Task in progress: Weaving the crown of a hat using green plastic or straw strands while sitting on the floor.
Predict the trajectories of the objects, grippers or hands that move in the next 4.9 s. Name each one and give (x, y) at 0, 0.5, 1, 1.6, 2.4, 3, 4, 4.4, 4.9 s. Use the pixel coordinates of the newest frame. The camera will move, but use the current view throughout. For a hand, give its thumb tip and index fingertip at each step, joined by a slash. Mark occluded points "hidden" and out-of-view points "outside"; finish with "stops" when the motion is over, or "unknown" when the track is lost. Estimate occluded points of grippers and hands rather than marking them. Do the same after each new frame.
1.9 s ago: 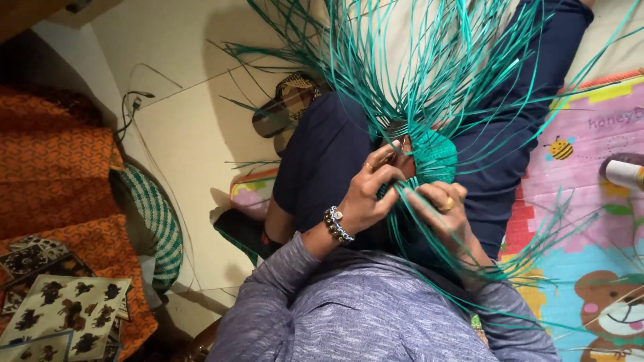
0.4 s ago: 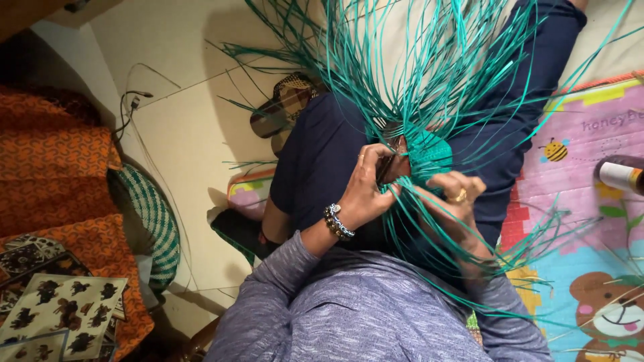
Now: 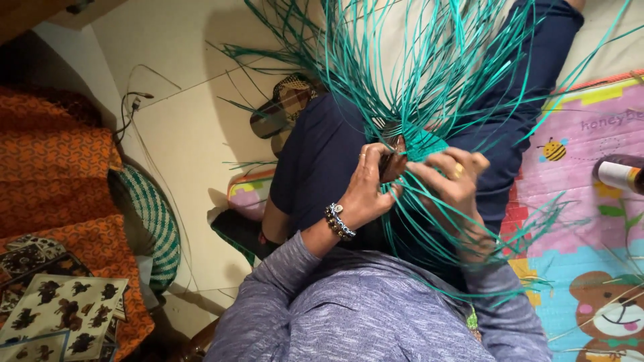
partly woven green hat crown with long loose strands: (415, 158) (412, 158) (412, 158) (411, 160) (413, 158) (409, 160) (407, 152) (407, 139) (410, 133)
left hand: (398, 184)/(391, 152) (396, 183)/(390, 146) (403, 178)/(391, 146) (404, 177)/(390, 146) (406, 172)/(395, 142) (380, 181)/(377, 177) (377, 172)/(380, 164) (344, 94)/(346, 100) (281, 150)/(276, 158)
right hand: (412, 175)/(409, 169) (426, 193)/(427, 179) (426, 208)/(426, 193) (493, 225)/(472, 214) (424, 188)/(422, 191) (395, 200)/(402, 181) (386, 187)/(384, 174) (375, 176)/(383, 158) (375, 169)/(383, 150)

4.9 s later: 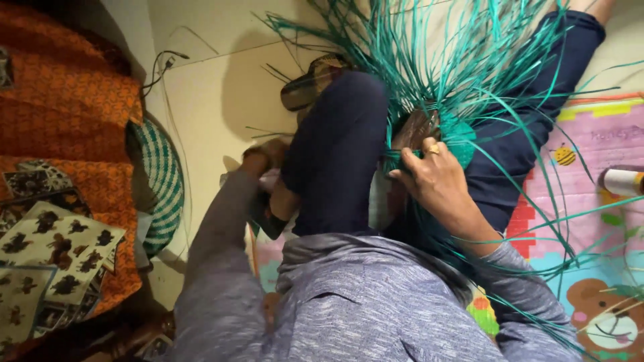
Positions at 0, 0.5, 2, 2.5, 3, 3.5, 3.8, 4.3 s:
partly woven green hat crown with long loose strands: (433, 141) (432, 155) (434, 167) (429, 167) (428, 159) stops
left hand: (295, 139)/(288, 146) (378, 148)/(384, 140) (431, 172)/(420, 156) (428, 171)/(422, 157) (450, 168)/(449, 150) (411, 173)/(415, 165) (409, 177)/(415, 165) (413, 175)/(421, 167)
right hand: (392, 171)/(403, 153) (411, 207)/(431, 198) (462, 171)/(448, 165) (444, 163)/(441, 166) (433, 174)/(434, 151) (421, 192)/(417, 180) (424, 188)/(418, 177) (417, 200)/(414, 187)

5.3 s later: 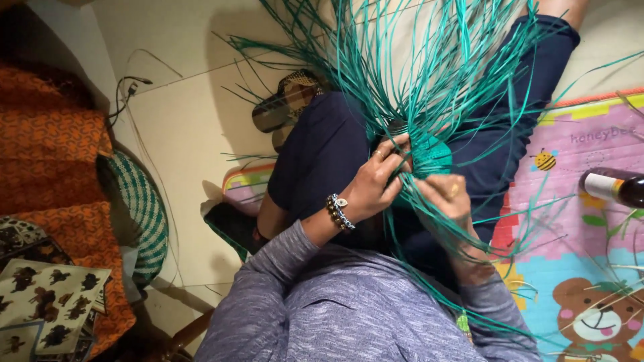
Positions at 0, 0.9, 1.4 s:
left hand: (402, 178)/(409, 165) (406, 177)/(399, 158) (406, 181)/(394, 154)
right hand: (413, 185)/(412, 177) (418, 192)/(417, 184) (417, 166)/(420, 158)

